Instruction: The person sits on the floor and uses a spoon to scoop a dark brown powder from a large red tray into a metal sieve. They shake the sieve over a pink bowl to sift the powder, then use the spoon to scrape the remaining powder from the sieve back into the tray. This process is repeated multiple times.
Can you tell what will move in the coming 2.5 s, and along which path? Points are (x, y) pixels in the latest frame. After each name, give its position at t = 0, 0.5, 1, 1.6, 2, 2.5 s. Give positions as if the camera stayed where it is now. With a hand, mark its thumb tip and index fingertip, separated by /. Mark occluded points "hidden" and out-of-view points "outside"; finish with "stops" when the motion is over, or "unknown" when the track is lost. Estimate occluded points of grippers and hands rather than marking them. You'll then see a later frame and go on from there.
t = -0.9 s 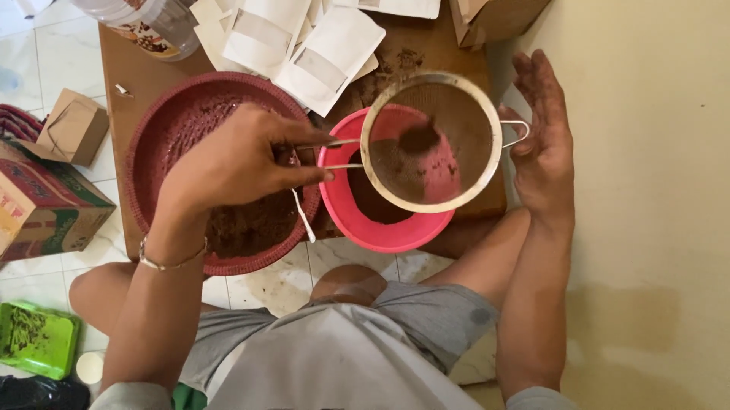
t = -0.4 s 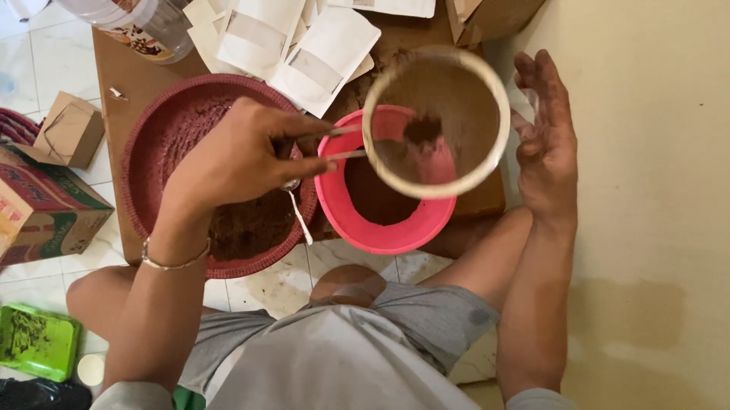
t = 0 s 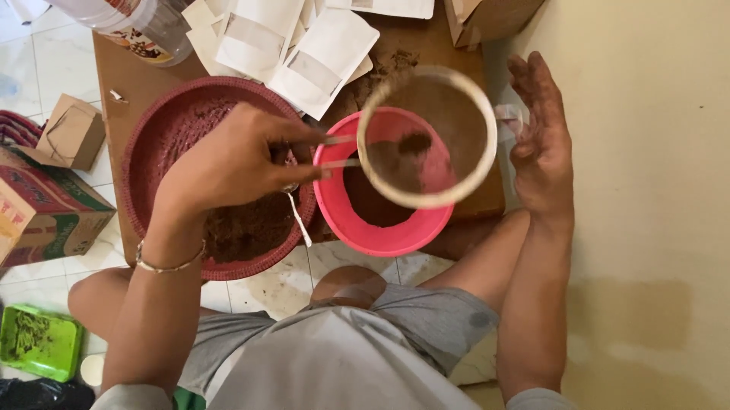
metal sieve: (427, 137) (418, 120) (415, 143) (383, 149) (240, 159) (202, 149)
metal spoon: (297, 213) (297, 213) (297, 213) (297, 213) (297, 213) (320, 213)
left hand: (317, 178)/(329, 143) (316, 171)/(319, 141) (303, 183)/(315, 148) (280, 195)/(287, 161) (211, 239)/(206, 219) (193, 216)/(185, 198)
right hand: (521, 154)/(530, 58) (501, 125)/(526, 58) (495, 135)/(513, 56) (454, 138)/(468, 68) (332, 279)/(335, 258) (333, 235)/(348, 246)

